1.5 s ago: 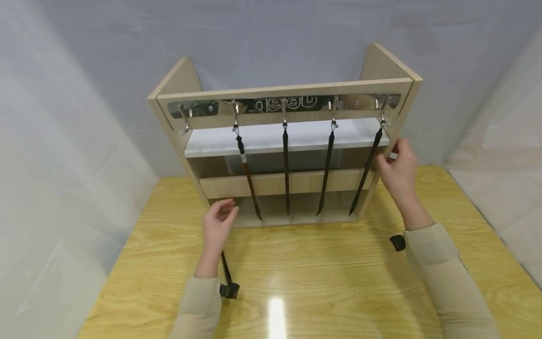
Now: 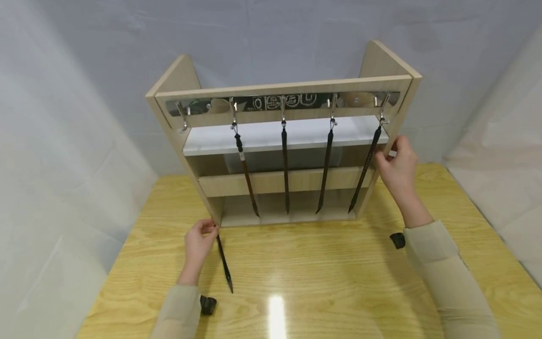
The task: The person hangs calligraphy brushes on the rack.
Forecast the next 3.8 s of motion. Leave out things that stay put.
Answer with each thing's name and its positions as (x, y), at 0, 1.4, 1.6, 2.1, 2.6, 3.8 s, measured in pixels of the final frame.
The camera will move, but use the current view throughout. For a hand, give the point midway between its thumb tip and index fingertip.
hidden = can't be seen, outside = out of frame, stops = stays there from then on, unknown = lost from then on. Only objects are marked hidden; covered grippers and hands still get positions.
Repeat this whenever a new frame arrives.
dark calligraphy brush with hanging loop: (222, 256) (223, 256) (221, 250) (215, 247) (206, 238) (186, 200)
left hand: (211, 222) (213, 239) (214, 240) (209, 237) (197, 223) (183, 198)

